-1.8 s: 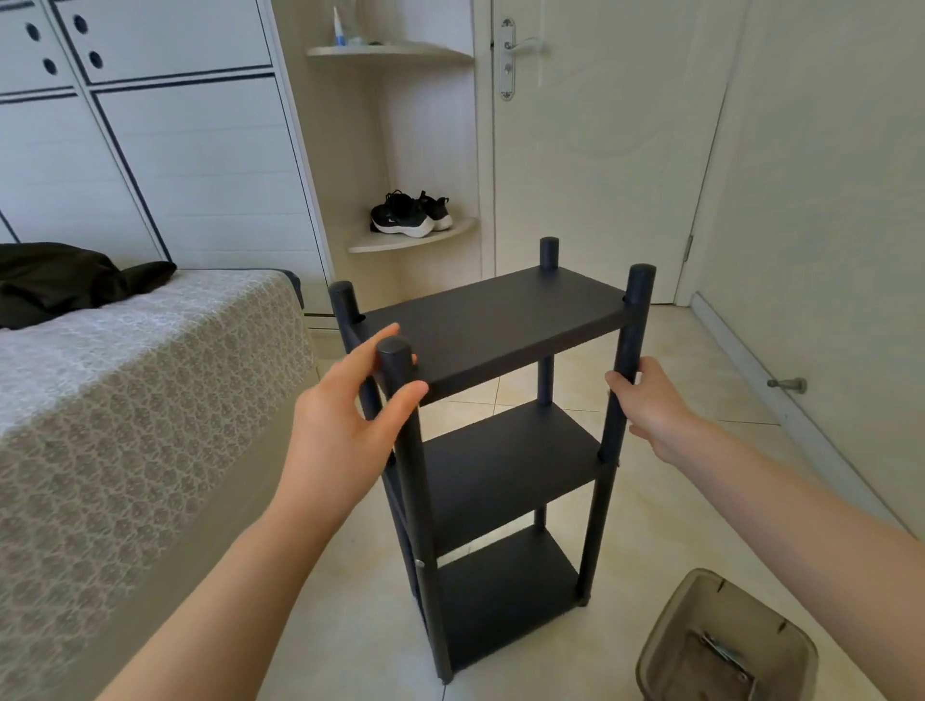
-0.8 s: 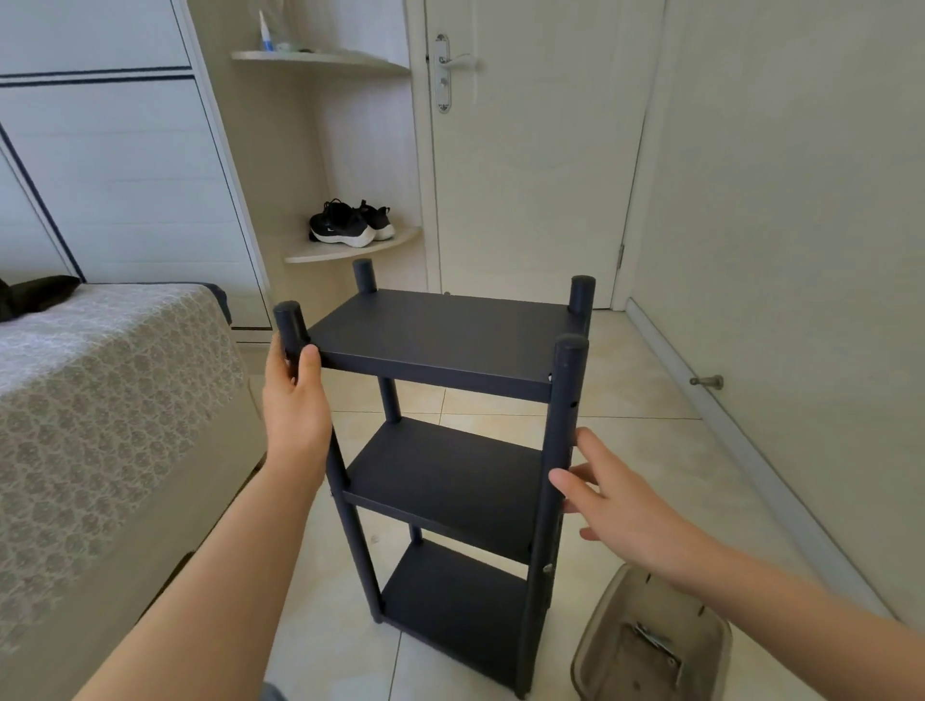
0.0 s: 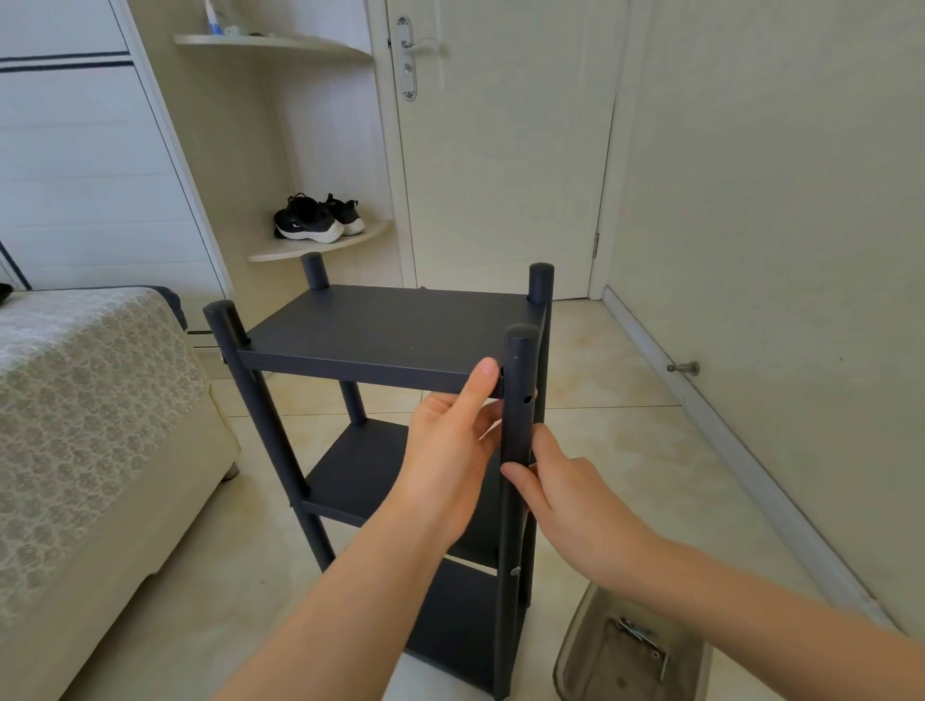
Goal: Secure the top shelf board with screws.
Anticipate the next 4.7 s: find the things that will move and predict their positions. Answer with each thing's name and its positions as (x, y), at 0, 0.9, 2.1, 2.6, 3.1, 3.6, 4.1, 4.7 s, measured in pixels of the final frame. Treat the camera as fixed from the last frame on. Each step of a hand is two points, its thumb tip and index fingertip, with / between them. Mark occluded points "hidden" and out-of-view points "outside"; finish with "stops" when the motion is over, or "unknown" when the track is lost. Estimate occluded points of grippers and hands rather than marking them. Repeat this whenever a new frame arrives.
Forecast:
black three-tier shelf rack: (393, 470) (375, 469) (368, 470) (373, 471) (372, 475) (375, 474) (377, 472) (393, 479)
left hand: (494, 369)/(516, 386) (495, 386)/(509, 388) (485, 392)/(499, 415) (486, 384)/(494, 415) (484, 387)/(501, 404) (501, 397)/(509, 405) (503, 398)/(507, 410) (516, 401)/(526, 403)
right hand: (499, 460)/(501, 440) (548, 390)/(535, 395) (528, 329)/(521, 355) (524, 324)/(518, 346) (524, 328)/(521, 353) (521, 317)/(524, 342) (563, 341)/(538, 374) (609, 640)/(634, 678)

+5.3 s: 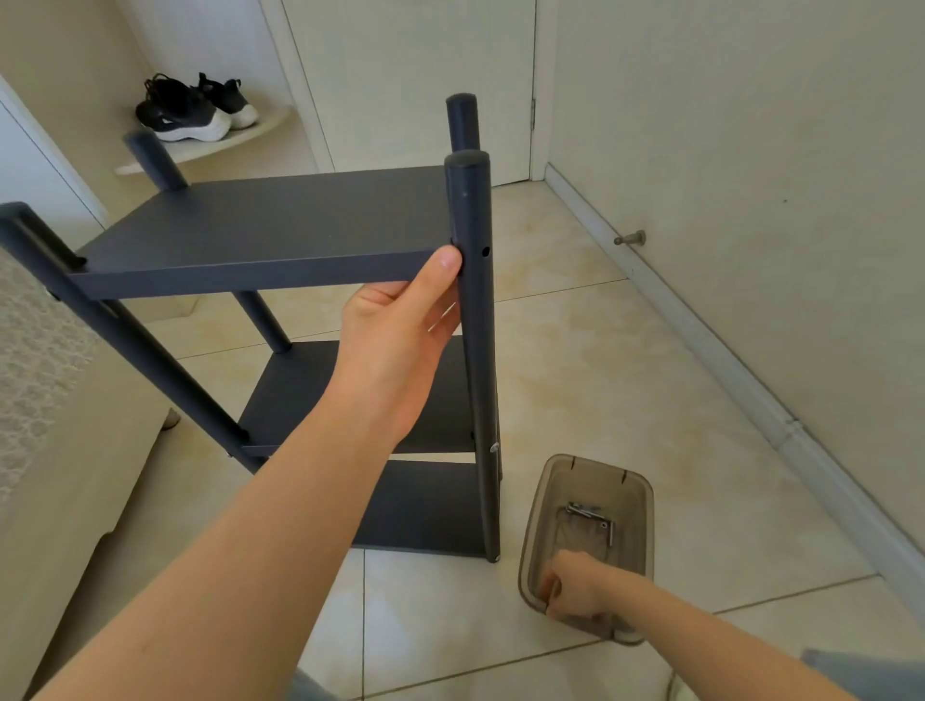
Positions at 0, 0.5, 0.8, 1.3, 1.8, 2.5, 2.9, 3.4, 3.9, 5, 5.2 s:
black three-tier shelf rack: (315, 390) (334, 379) (337, 376) (343, 367) (330, 377) (333, 383) (332, 379) (331, 388) (325, 389) (318, 392) (319, 394)
silver screw: hidden hidden hidden hidden (558, 466) (534, 263) (523, 267) (529, 257) (531, 266) (513, 258) (516, 262)
left hand: (455, 258)/(472, 262) (464, 252)/(475, 275) (463, 270)/(485, 275) (467, 274)/(489, 280) (464, 260)/(484, 268) (461, 254)/(479, 279) (460, 245)/(472, 261) (471, 253)/(485, 258) (470, 270)/(487, 267) (465, 262)/(482, 264) (464, 263)/(482, 264)
right hand: (549, 608)/(543, 600) (567, 550)/(568, 549) (563, 542)/(564, 520) (564, 546)/(566, 549) (567, 481)/(558, 474) (530, 273)/(521, 271) (522, 280)/(511, 282) (536, 268)/(527, 273) (541, 284)/(532, 279) (504, 261)/(519, 259) (504, 268)/(526, 263)

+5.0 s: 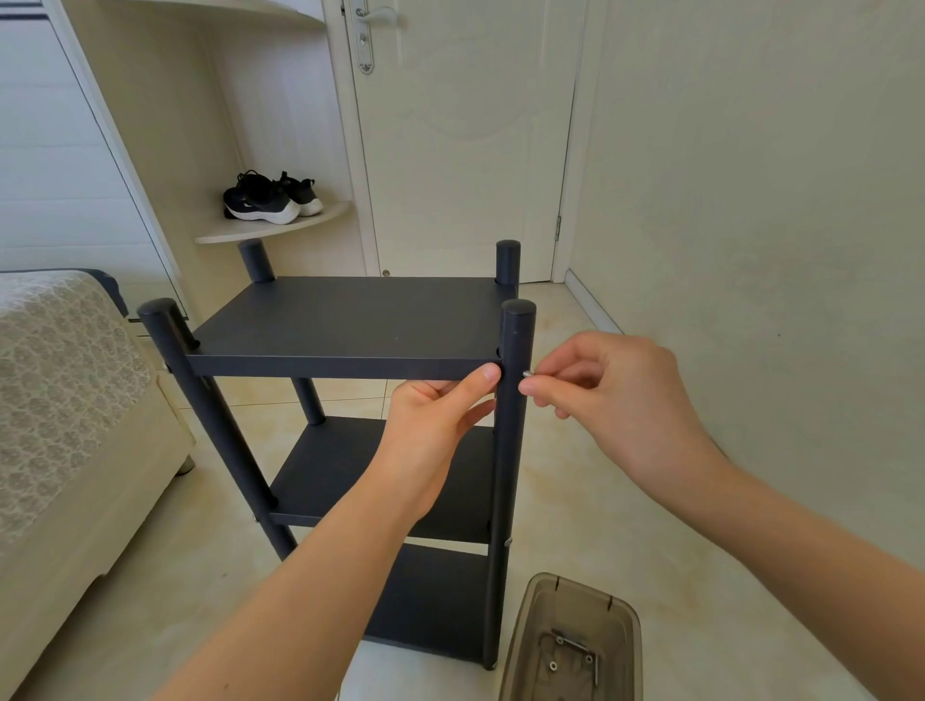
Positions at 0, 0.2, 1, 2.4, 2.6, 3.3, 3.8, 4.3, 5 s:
left hand: (489, 371)/(502, 371) (488, 372)/(502, 371) (490, 371)/(503, 375) (488, 370)/(505, 370) (489, 370)/(503, 369) (491, 368)/(502, 374) (496, 369)/(504, 372) (504, 367)/(509, 372) (521, 365)/(512, 382)
right hand: (520, 376)/(532, 375) (519, 381)/(537, 380) (517, 380)/(534, 377) (537, 369)/(531, 374) (536, 371)/(533, 375) (534, 368)/(534, 373) (538, 368)/(532, 376) (528, 372)/(534, 372) (536, 364)/(538, 369)

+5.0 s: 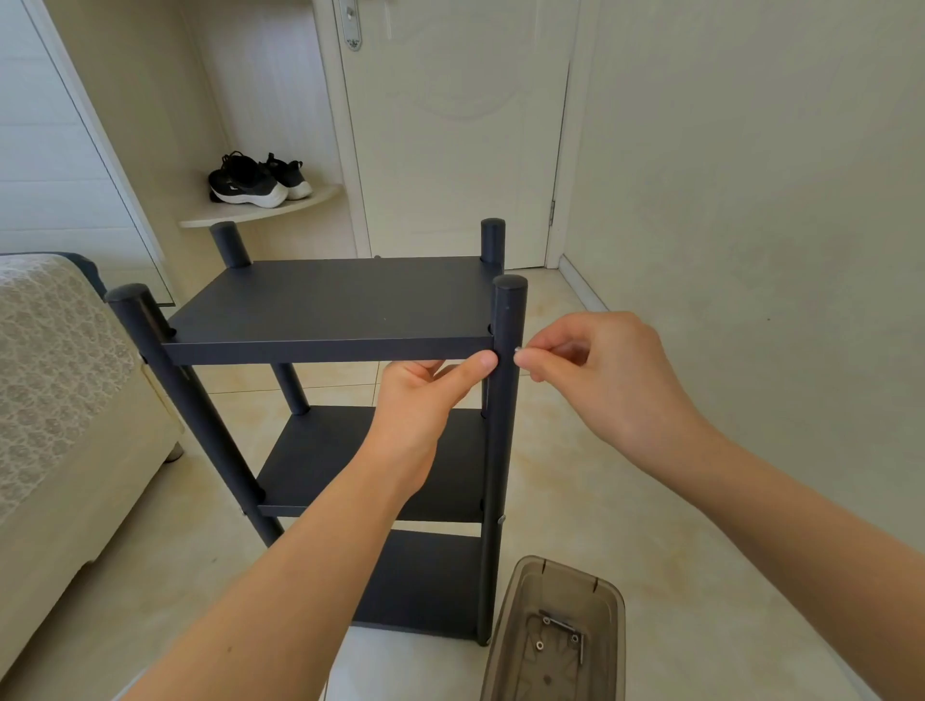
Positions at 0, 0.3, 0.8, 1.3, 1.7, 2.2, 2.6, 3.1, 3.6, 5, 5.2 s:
black three-tier shelf rack: (340, 451) (349, 454) (371, 455) (375, 451) (374, 453) (370, 453) (352, 456) (302, 463) (328, 448) (347, 456) (351, 454)
silver screw: (517, 351) (520, 353) (519, 351) (521, 348) (521, 354) (519, 352) (497, 357) (490, 354) (493, 347) stops
left hand: (498, 348)/(493, 365) (502, 344)/(500, 353) (492, 354)/(504, 367) (491, 348)/(508, 362) (491, 351)/(510, 365) (488, 355)/(501, 364) (465, 360)/(468, 367) (476, 359)/(444, 326) (493, 340)/(475, 317) (490, 338)/(475, 319) (490, 344)/(476, 329)
right hand: (516, 346)/(517, 352) (517, 352)/(520, 350) (516, 349)/(521, 352) (518, 343)/(520, 348) (517, 356)/(521, 350) (509, 351)/(535, 349) (501, 353)/(502, 358) (487, 353)/(477, 307) (499, 303)/(493, 309) (541, 563)/(546, 581) (538, 605)/(544, 623)

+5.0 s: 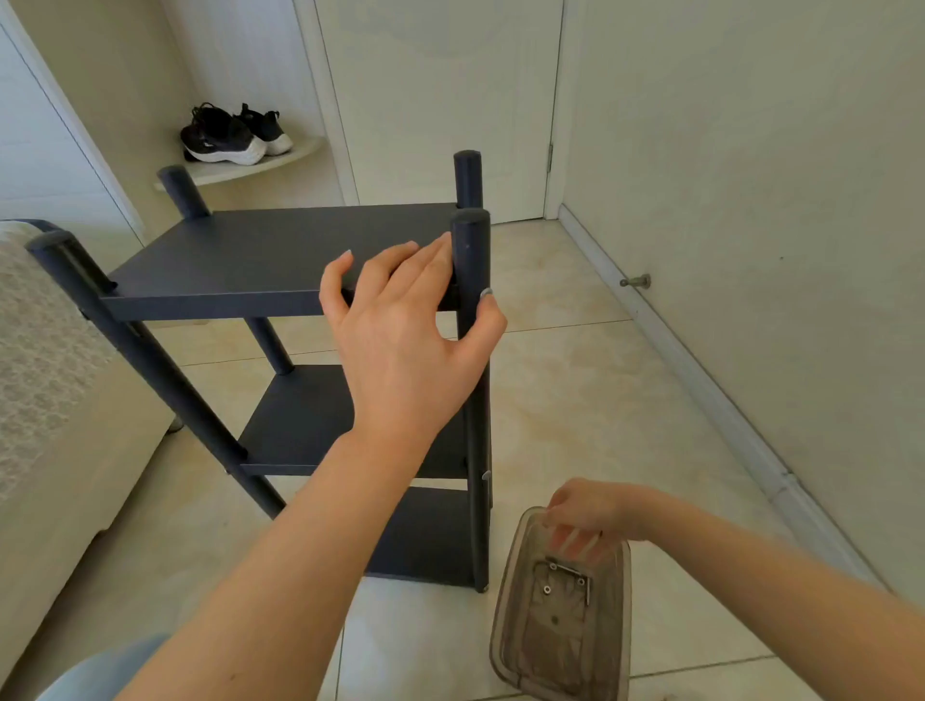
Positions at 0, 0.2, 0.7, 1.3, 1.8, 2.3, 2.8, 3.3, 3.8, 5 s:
black three-tier shelf rack: (332, 415) (337, 413) (353, 394) (371, 386) (338, 398) (288, 407) (209, 412) (250, 455) (278, 493) (264, 539)
silver screw: (487, 292) (491, 298) (490, 299) (494, 299) (494, 284) (449, 284) (230, 366) (25, 443) (84, 559) (90, 611)
small silver nut: (546, 590) (546, 590) (543, 570) hidden hidden hidden hidden hidden hidden hidden
left hand: (481, 282)/(465, 263) (481, 288)/(466, 274) (482, 290)/(461, 294) (487, 292)/(474, 302) (494, 274)/(485, 274) (442, 263)/(435, 262) (106, 181)/(108, 198) (37, 443)/(27, 448) (89, 566)/(95, 555) (101, 610)/(102, 531)
right hand: (544, 515)/(549, 532) (542, 555)/(548, 571) (548, 584)/(543, 586) (571, 522)/(572, 527) (529, 424)/(525, 426) (480, 423)/(474, 432) (376, 324)/(375, 332) (312, 353)/(318, 358) (311, 423)/(314, 425) (216, 500)/(204, 493)

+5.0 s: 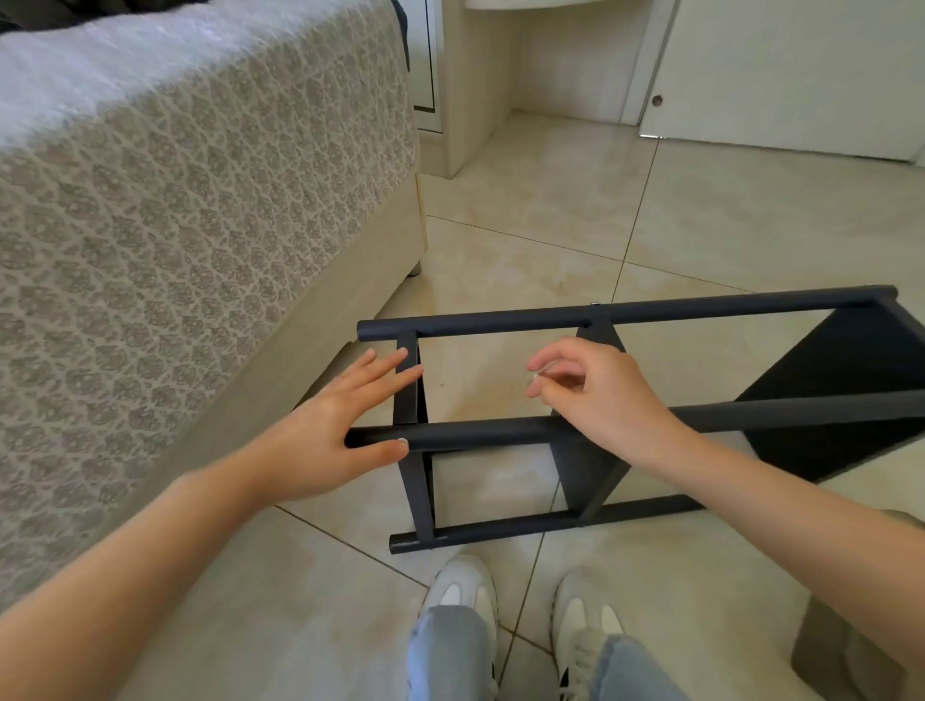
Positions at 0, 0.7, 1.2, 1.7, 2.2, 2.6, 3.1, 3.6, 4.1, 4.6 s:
black three-tier shelf rack: (585, 455) (596, 402) (593, 402) (590, 402) (598, 415) stops
silver screw: (402, 439) (399, 490) (404, 518) (414, 538) (417, 560) stops
left hand: (409, 442)/(425, 362) (405, 497)/(422, 400) (416, 509)/(427, 433) (424, 533)/(437, 458) (431, 551)/(442, 487) (429, 556)/(440, 461) (427, 563)/(441, 470) (430, 554)/(439, 467) (434, 551)/(444, 473) (434, 552)/(446, 473)
right hand: (534, 381)/(524, 367) (459, 416)/(452, 409) (454, 459)/(447, 456) (427, 496)/(418, 504) (420, 516)/(408, 520) (420, 521)/(414, 527) (418, 526)/(414, 534) (416, 524)/(413, 533) (424, 525)/(426, 532) (421, 531)/(416, 538)

